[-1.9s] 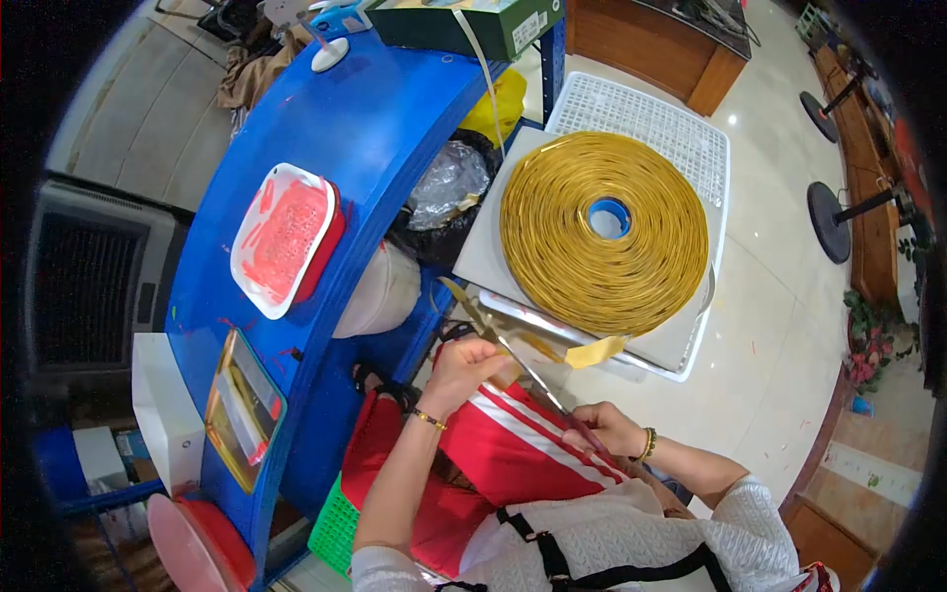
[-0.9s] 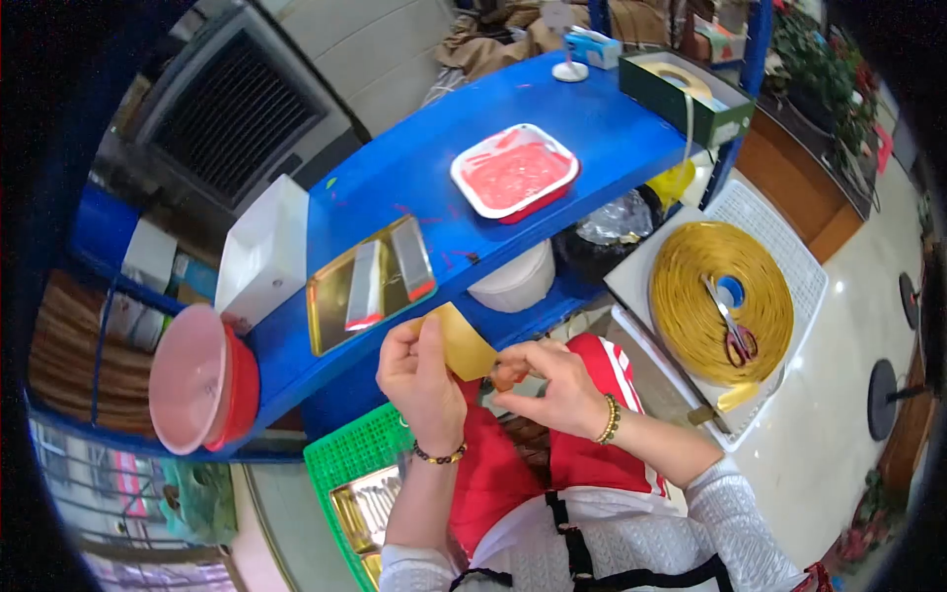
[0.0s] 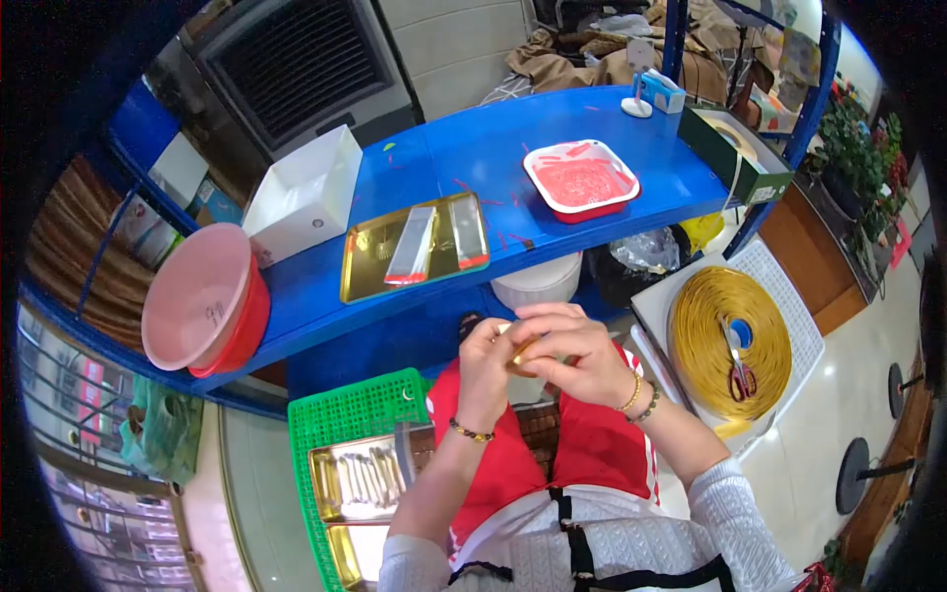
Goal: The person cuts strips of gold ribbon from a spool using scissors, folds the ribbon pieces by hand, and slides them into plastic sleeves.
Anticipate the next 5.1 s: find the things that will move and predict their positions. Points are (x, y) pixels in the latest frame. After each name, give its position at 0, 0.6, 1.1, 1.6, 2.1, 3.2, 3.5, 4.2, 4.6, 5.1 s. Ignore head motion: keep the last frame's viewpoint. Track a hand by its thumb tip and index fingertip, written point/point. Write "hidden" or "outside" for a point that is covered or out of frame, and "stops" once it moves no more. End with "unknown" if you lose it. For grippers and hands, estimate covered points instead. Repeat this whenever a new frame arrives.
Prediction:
gold ribbon strip: (515, 346) (540, 330) (539, 331) (399, 301) (390, 323) (529, 348) (478, 338) (366, 339) (361, 305) (377, 322)
left hand: (515, 322)/(519, 332) (565, 334)/(575, 322) (569, 338)/(574, 346) (352, 241)/(387, 249) (333, 274)/(358, 280) (529, 327)/(554, 334) (494, 314)/(516, 351) (308, 279)/(335, 287) (328, 265)/(356, 268) (354, 254)/(388, 269)
right hand: (530, 369)/(529, 360) (553, 327)/(555, 313) (547, 318)/(551, 286) (529, 382)/(529, 384) (535, 368)/(541, 366) (534, 338)/(532, 335) (552, 401)/(508, 347) (521, 391)/(520, 378) (512, 413)/(502, 369) (505, 395)/(491, 385)

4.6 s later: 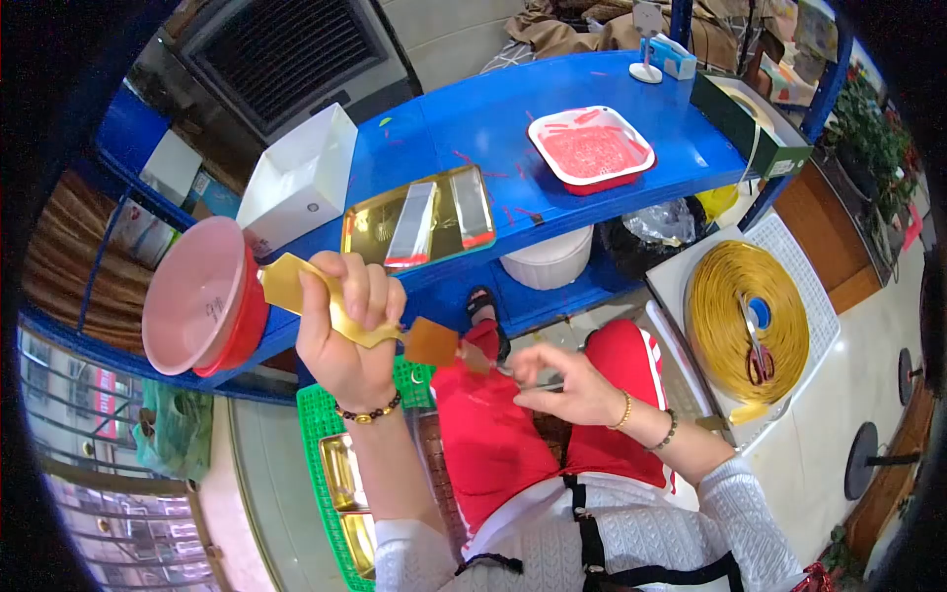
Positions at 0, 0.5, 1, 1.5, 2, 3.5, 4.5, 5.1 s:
gold ribbon strip: (343, 314) (367, 326) (516, 314) (547, 333) (484, 326) (524, 338) (444, 335) (453, 345)
left hand: (303, 270)/(333, 273) (328, 259)/(366, 277) (487, 282)/(528, 285) (551, 332)/(568, 319) (486, 293)/(508, 308) (498, 304)/(528, 307) (418, 301)/(439, 301) (433, 304)/(453, 305)
right hand: (523, 410)/(511, 362) (515, 391)/(500, 380) (550, 338)/(543, 333) (562, 319)/(553, 316) (541, 404)/(522, 347) (551, 354)/(546, 347) (558, 412)/(555, 409) (553, 406)/(551, 404)

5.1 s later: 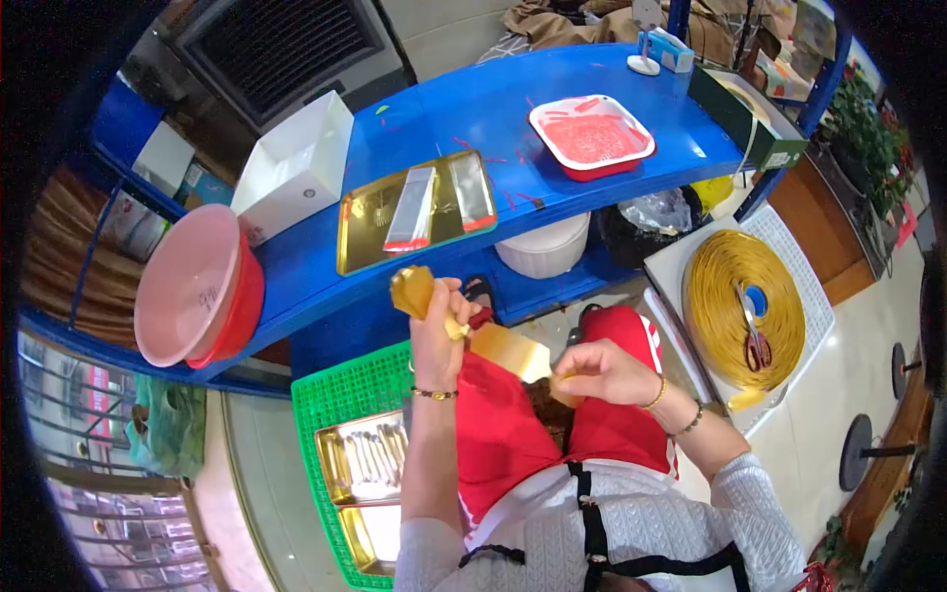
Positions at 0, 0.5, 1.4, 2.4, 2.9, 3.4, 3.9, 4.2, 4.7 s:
gold ribbon strip: (459, 326) (536, 318) (534, 327) (553, 371) (554, 426) (553, 450) (552, 424) stops
left hand: (438, 284)/(458, 285) (538, 318)/(551, 299) (537, 329)/(581, 319) (563, 373)/(572, 354) (571, 422)/(582, 425) (571, 434)/(572, 441) (567, 409)/(571, 410) (569, 406)/(570, 401) (571, 418)/(570, 415)
right hand: (561, 386)/(559, 385) (551, 302)/(547, 300) (595, 274)/(539, 311) (544, 352)/(544, 315) (553, 405)/(538, 390) (546, 429)/(533, 417) (555, 399)/(552, 386) (559, 395)/(559, 389) (566, 406)/(567, 403)

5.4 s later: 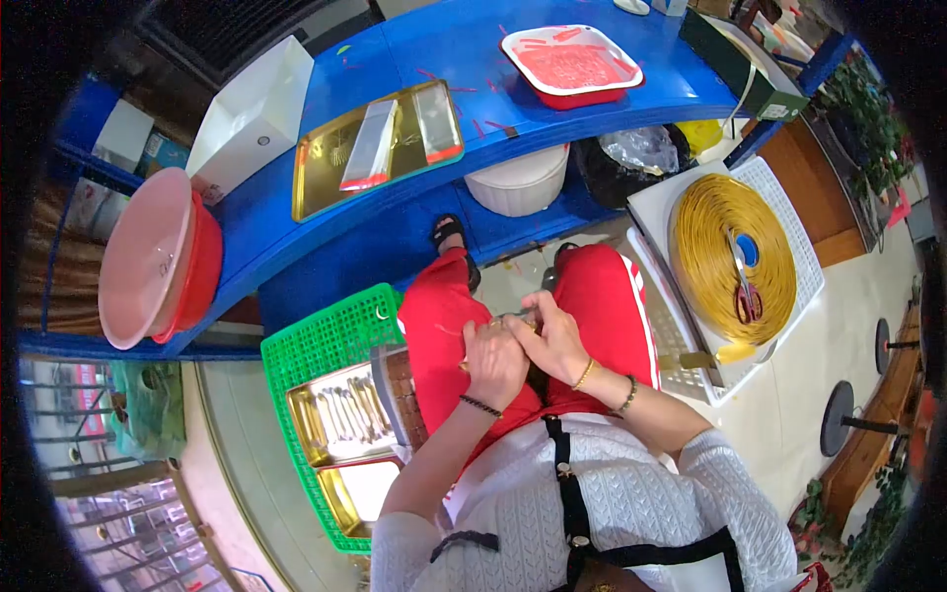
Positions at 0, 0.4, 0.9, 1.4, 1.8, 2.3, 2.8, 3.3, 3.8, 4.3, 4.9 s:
gold ribbon strip: (512, 329) (527, 335) (529, 361) (530, 413) (499, 349) (499, 345) (489, 316) (505, 245) (534, 232) (540, 227) (468, 123)
left hand: (522, 338)/(518, 334) (536, 345)/(521, 316) (543, 342)/(551, 347) (544, 376)/(546, 389) (487, 315)/(505, 319) (462, 307)/(481, 297) (458, 282)/(477, 277) (443, 174)/(450, 183) (432, 135)/(416, 146) (421, 139)/(414, 146) (413, 142)/(410, 149)
right hand: (516, 322)/(528, 303) (536, 317)/(534, 305) (529, 333)/(521, 323) (525, 373)/(517, 363) (515, 344)/(518, 325) (507, 352)/(512, 346) (502, 338)/(504, 317) (515, 269)/(522, 265) (540, 254)/(548, 250) (549, 249)/(556, 245) (490, 136)/(493, 139)

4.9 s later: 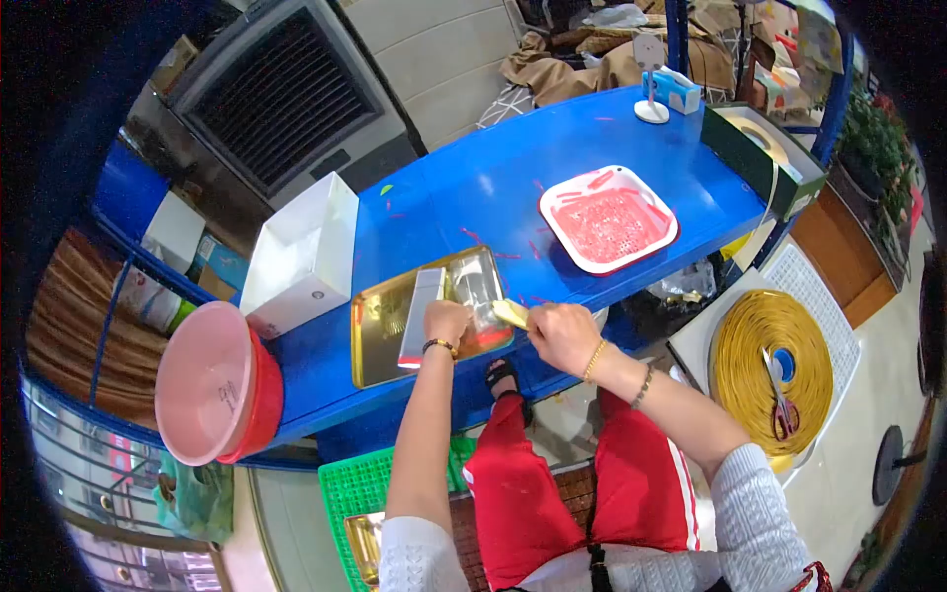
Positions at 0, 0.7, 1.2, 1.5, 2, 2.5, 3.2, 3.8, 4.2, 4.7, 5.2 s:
gold ribbon strip: (516, 315) (521, 345) (537, 445) (533, 448) (541, 442) (532, 471) (515, 468) (522, 462) (519, 458) (505, 476) (488, 481)
clear plastic sleeve: (478, 296) (453, 344) (462, 408) (466, 407) (482, 411) (484, 432) (493, 449) (511, 455) (512, 454) (502, 475) (486, 480)
left hand: (464, 311)/(462, 319) (453, 366)/(455, 369) (477, 413)/(482, 422) (492, 425)/(498, 428) (518, 439)/(524, 434) (506, 435)/(518, 425) (498, 442)/(523, 439) (512, 443)/(528, 438) (512, 445)/(528, 442) (492, 463)/(513, 460) (508, 501)/(511, 510)
right hand: (537, 329)/(541, 330) (540, 365)/(544, 362) (556, 466)/(564, 462) (553, 470)/(560, 465) (558, 464)/(564, 461) (543, 499)/(539, 476) (548, 496)/(535, 482) (558, 486)/(545, 470) (560, 485)/(549, 473) (539, 500)/(537, 491) (525, 512)/(532, 501)

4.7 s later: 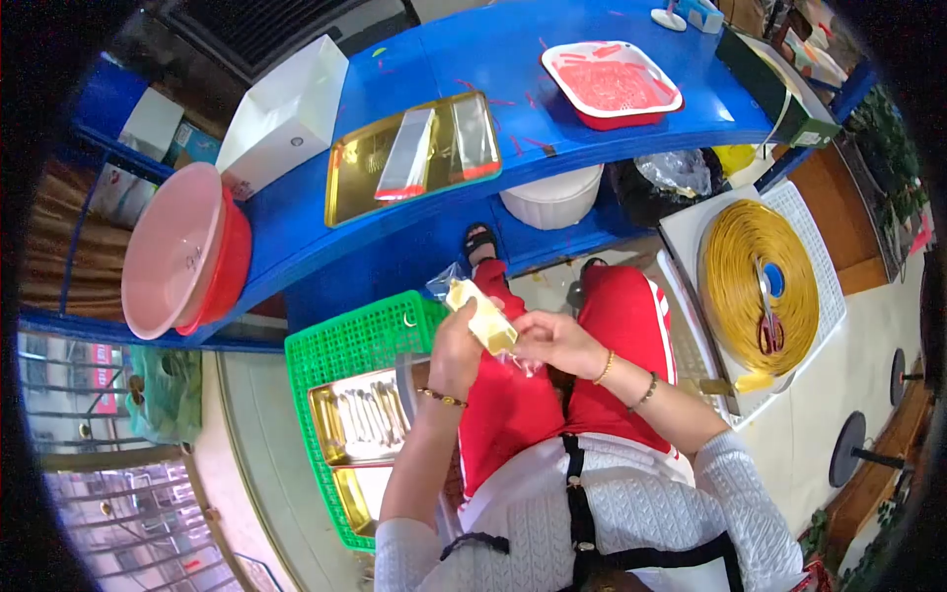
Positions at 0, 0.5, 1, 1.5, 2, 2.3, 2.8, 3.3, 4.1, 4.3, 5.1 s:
gold ribbon strip: (481, 315) (461, 325) (472, 293) (462, 275) (481, 257) (480, 256) (464, 253) (482, 306) (473, 316) (476, 321) (483, 322)
clear plastic sleeve: (478, 314) (459, 324) (469, 290) (459, 271) (478, 252) (477, 252) (461, 250) (481, 302) (472, 312) (475, 317) (482, 318)
left hand: (467, 300)/(490, 301) (481, 353)/(484, 365) (489, 332)/(494, 337) (487, 309)/(492, 320) (503, 298)/(511, 302) (504, 294)/(509, 299) (492, 284)/(498, 289) (494, 338)/(494, 349) (476, 350)/(470, 339) (477, 372)/(483, 352) (492, 369)/(478, 362)
right hand: (517, 345)/(516, 336) (500, 362)/(509, 349) (500, 361)/(501, 351) (498, 330)/(506, 328) (516, 323)/(518, 310) (513, 319)/(518, 311) (526, 291)/(535, 286) (652, 96)/(663, 50) (508, 353)/(497, 349) (511, 354)/(507, 350) (511, 346)/(517, 347)

